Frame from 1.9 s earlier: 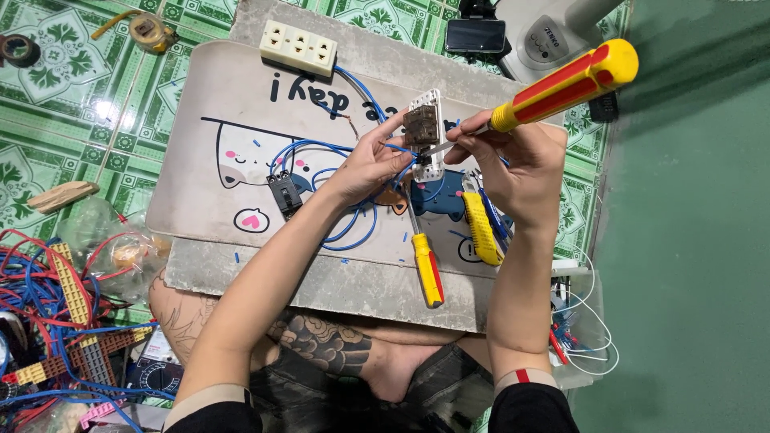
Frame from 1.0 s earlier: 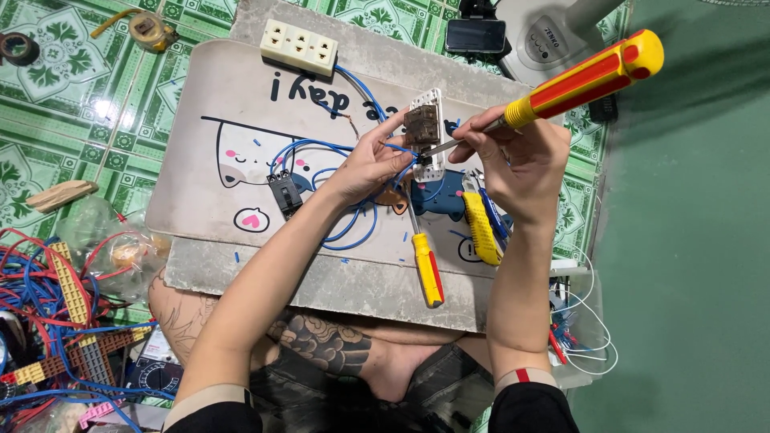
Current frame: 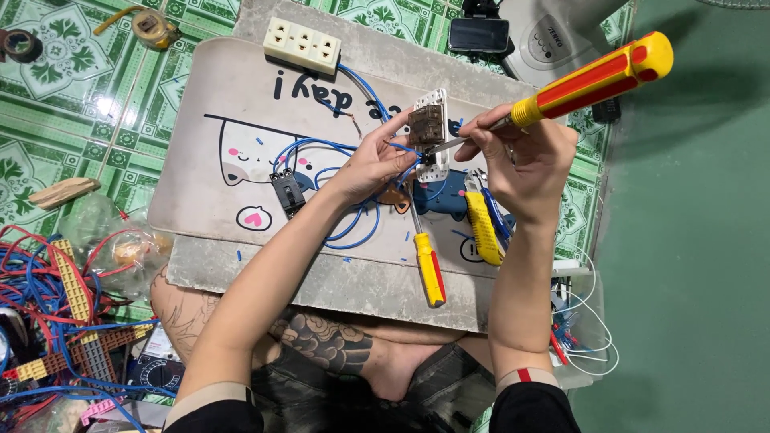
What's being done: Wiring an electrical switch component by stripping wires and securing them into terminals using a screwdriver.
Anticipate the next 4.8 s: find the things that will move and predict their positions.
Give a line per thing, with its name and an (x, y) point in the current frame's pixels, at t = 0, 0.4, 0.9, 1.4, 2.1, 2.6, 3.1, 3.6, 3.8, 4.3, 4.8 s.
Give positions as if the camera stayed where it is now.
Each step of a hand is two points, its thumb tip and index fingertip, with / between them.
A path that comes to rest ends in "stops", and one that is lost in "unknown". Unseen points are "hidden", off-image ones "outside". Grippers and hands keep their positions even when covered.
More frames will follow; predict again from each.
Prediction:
large yellow and red screwdriver: (556, 100) (552, 102) (550, 102) (549, 93) (537, 97) (536, 96) (555, 97) (562, 96) (558, 97) (551, 101) (537, 108)
right hand: (471, 126)/(475, 126) (470, 129)/(475, 127) (470, 128)/(475, 126) (470, 129)/(472, 117) (462, 134)/(461, 125) (455, 135)/(464, 131) (465, 128)/(461, 110) (473, 129)/(466, 101) (475, 130)/(465, 98) (473, 134)/(465, 96) (456, 142)/(455, 135)

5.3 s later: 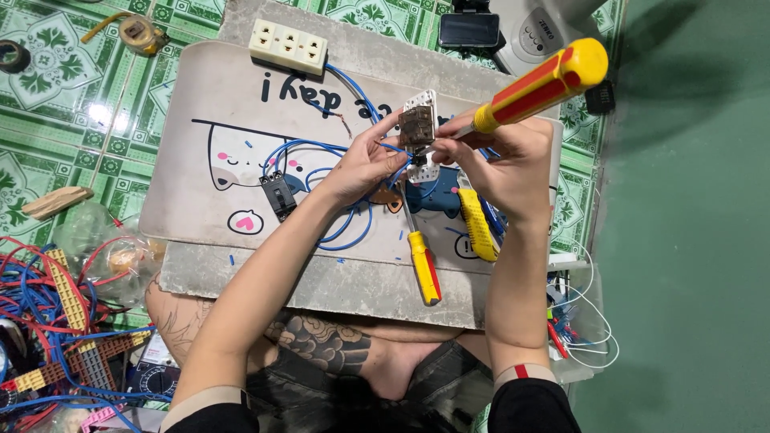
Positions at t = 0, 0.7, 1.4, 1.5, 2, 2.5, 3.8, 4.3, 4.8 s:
large yellow and red screwdriver: (509, 105) (515, 103) (481, 78) (518, 71) (537, 88) (544, 84) (538, 139) (533, 148) (538, 151)
right hand: (439, 140)/(439, 129) (442, 138)/(444, 133) (443, 121)/(444, 121) (465, 117)/(458, 117) (473, 116)/(529, 69) (480, 110)/(534, 67) (536, 144)/(625, 120) (561, 161)/(610, 127) (556, 156)/(611, 139)

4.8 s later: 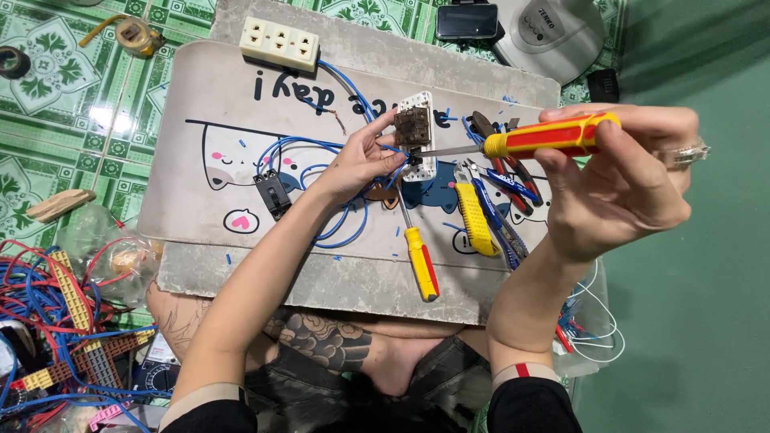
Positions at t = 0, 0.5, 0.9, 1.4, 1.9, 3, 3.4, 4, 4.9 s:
large yellow and red screwdriver: (527, 142) (524, 139) (514, 147) (521, 153) (513, 147) (521, 143) (526, 141) (546, 148) (541, 149)
right hand: (546, 146)/(601, 127) (570, 161)/(606, 113) (546, 148)/(577, 134) (522, 151)/(576, 136) (549, 154)/(582, 114) (559, 160)/(597, 105) (558, 142)/(604, 98) (597, 151)/(645, 107) (591, 153)/(638, 108)

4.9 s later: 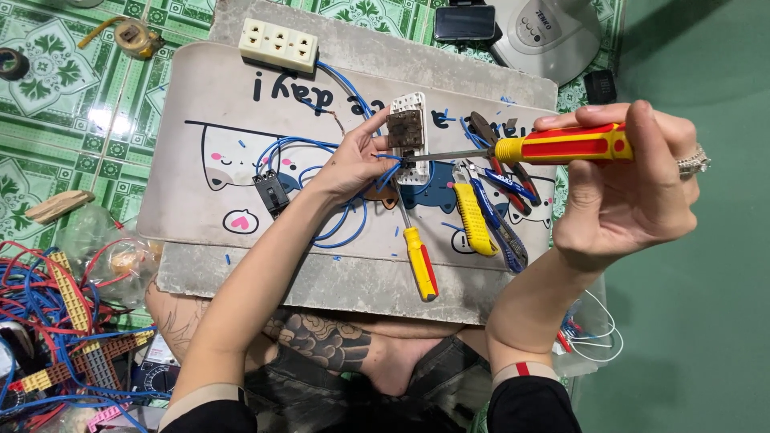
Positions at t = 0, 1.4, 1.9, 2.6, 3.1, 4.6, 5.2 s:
large yellow and red screwdriver: (539, 148) (531, 152) (518, 166) (507, 160) (500, 166) (520, 150) (516, 155)
right hand: (589, 152)/(635, 107) (564, 155)/(598, 129) (531, 169)/(579, 149) (520, 166)/(576, 132) (509, 165)/(557, 146) (566, 158)/(594, 123) (559, 156)/(587, 131)

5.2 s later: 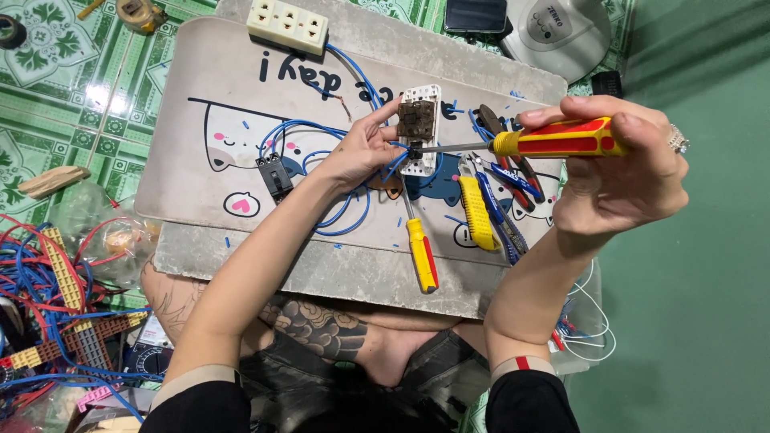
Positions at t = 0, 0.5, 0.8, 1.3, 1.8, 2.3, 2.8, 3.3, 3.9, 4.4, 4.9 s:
large yellow and red screwdriver: (537, 143) (535, 145) (535, 144) (547, 130) (563, 200) (508, 204) (512, 209) (513, 210) (510, 217) (511, 216) (465, 187)
white electrical switch and socket plate: (419, 129) (419, 130) (421, 133) (418, 130) (424, 129) (429, 135) (432, 131) (431, 133) (439, 144) (438, 137) (410, 103)
blue electrical wires: (399, 148) (400, 149) (401, 154) (402, 157) (405, 163) (410, 165) (414, 163) (412, 166) (419, 177) (421, 174) (395, 139)
left hand: (407, 152)/(404, 96) (409, 155)/(408, 96) (410, 154)/(408, 96) (409, 155)/(401, 96) (415, 151)/(414, 87) (420, 150)/(420, 94) (420, 153)/(422, 88) (415, 157)/(418, 103) (422, 160)/(431, 112) (423, 155)/(430, 104) (397, 112)/(386, 65)
right hand: (580, 146)/(616, 119) (560, 208)/(612, 131) (573, 144)/(619, 126) (591, 135)/(633, 102) (554, 211)/(585, 216) (498, 200)/(492, 191) (501, 204)/(495, 197) (502, 205)/(495, 201) (502, 212)/(494, 207) (502, 212)/(497, 203) (463, 174)/(466, 160)

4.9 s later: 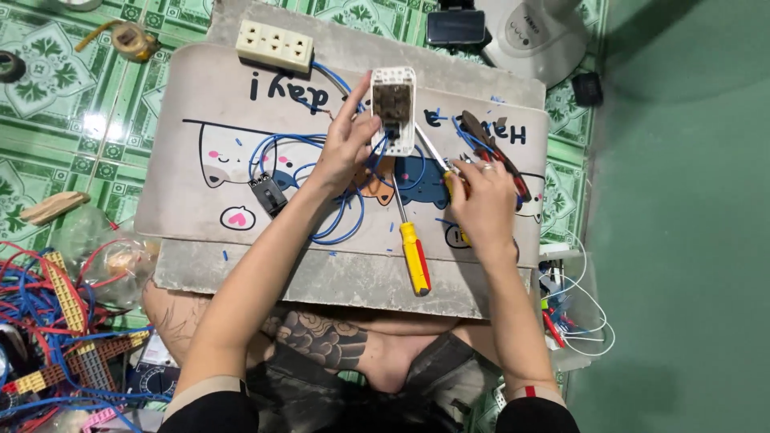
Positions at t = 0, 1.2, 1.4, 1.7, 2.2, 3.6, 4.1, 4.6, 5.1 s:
large yellow and red screwdriver: (455, 188) (417, 188) stops
white electrical switch and socket plate: (392, 111) (438, 157) (434, 158) (432, 158) (430, 158) (424, 159) stops
blue electrical wires: (380, 147) (391, 162) (390, 166) (385, 173) (388, 132) (380, 124) (378, 122) (378, 120) (383, 159)
left hand: (378, 121)/(367, 76) (415, 155)/(414, 152) (418, 159)/(414, 157) (404, 162)/(412, 157) (402, 157)/(413, 155) (395, 155)/(411, 155) (392, 157)/(410, 157) (402, 154)/(411, 159) (402, 158)/(409, 152)
right hand: (451, 176)/(452, 161) (402, 181)/(475, 131) (397, 185)/(468, 132) (394, 186)/(464, 132) (392, 187)/(456, 132) (389, 188)/(448, 131) stops

